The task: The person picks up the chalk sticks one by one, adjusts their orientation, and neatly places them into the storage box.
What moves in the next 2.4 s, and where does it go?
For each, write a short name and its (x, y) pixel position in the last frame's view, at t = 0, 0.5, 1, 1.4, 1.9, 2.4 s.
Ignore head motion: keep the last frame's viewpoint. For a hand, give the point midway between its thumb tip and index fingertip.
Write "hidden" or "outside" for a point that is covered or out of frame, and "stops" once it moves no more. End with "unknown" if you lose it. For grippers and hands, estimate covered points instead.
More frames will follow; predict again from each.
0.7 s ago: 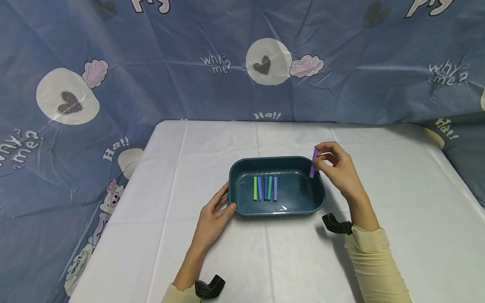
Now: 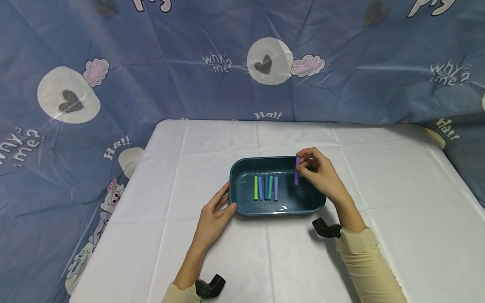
dark purple chalk stick: (297, 171) (291, 175) (288, 177) (286, 180) (284, 183) (283, 186)
right hand: (292, 162) (286, 166) (283, 169) (281, 171) (278, 174) (276, 177)

